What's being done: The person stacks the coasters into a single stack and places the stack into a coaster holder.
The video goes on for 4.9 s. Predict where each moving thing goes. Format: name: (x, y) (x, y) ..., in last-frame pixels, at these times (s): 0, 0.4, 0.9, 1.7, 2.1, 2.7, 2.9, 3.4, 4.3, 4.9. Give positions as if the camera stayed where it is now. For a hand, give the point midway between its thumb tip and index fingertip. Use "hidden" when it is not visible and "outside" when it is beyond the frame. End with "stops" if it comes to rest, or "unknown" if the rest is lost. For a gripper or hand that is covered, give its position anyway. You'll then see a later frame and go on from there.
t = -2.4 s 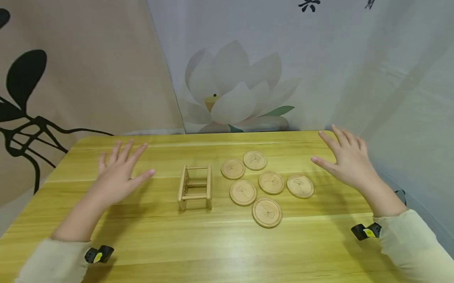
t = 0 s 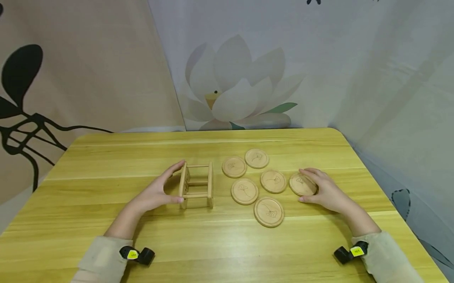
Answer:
round wooden coaster: (303, 185) (303, 185) (304, 184) (292, 188) (284, 197) (274, 206) (272, 208) (270, 211) stops
right hand: (294, 184) (295, 185) (295, 184) (285, 189) (276, 196) (266, 207) (264, 210) (262, 213) (262, 213) (276, 190)

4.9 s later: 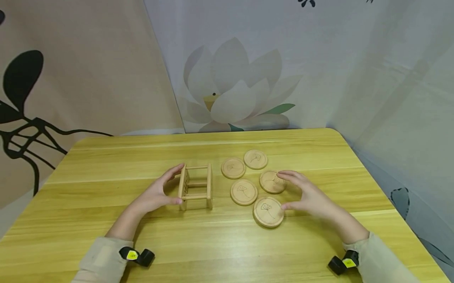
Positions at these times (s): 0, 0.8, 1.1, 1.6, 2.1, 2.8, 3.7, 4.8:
round wooden coaster: (272, 182) (272, 182) (272, 182) (273, 182) (274, 183) (276, 181) (273, 187) (271, 206)
right hand: (275, 190) (271, 181) (270, 182) (269, 183) (270, 182) (272, 181) (269, 188) (267, 208)

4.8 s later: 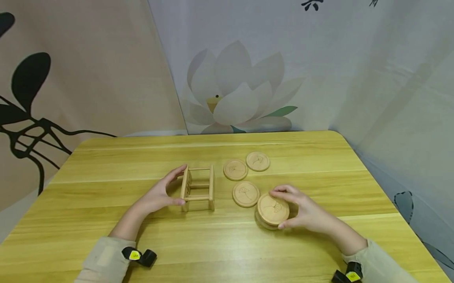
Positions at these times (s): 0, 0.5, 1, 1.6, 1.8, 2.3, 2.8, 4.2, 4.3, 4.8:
right hand: (269, 209) (267, 213) (267, 214) (267, 213) (269, 209) (275, 180) (269, 168) (255, 161) stops

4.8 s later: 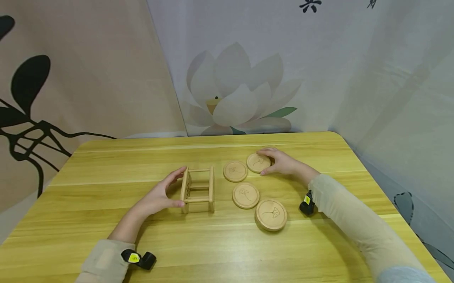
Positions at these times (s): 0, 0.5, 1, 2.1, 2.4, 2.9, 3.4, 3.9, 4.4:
round wooden coaster: (259, 162) (264, 161) (268, 165) (274, 188) (274, 196) (273, 207) (273, 212) stops
right hand: (254, 162) (260, 161) (263, 165) (269, 189) (269, 197) (269, 208) (269, 214) stops

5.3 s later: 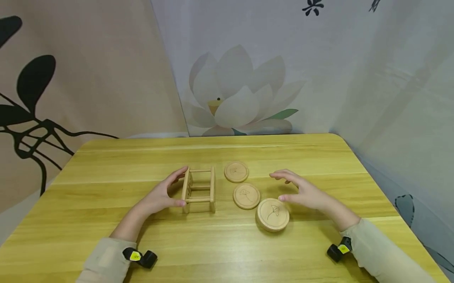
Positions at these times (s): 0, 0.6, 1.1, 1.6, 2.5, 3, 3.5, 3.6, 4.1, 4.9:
right hand: (270, 185) (258, 180) (254, 183) (250, 187) (247, 191) (246, 191) stops

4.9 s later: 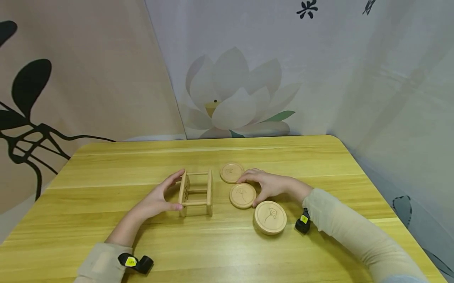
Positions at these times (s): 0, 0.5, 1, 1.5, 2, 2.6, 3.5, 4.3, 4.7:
round wooden coaster: (243, 196) (244, 192) (246, 190) (251, 182) (259, 184) (269, 198) (272, 213) stops
right hand: (240, 194) (242, 192) (244, 189) (250, 182) (258, 183) (267, 198) (270, 214) (270, 216) (271, 198)

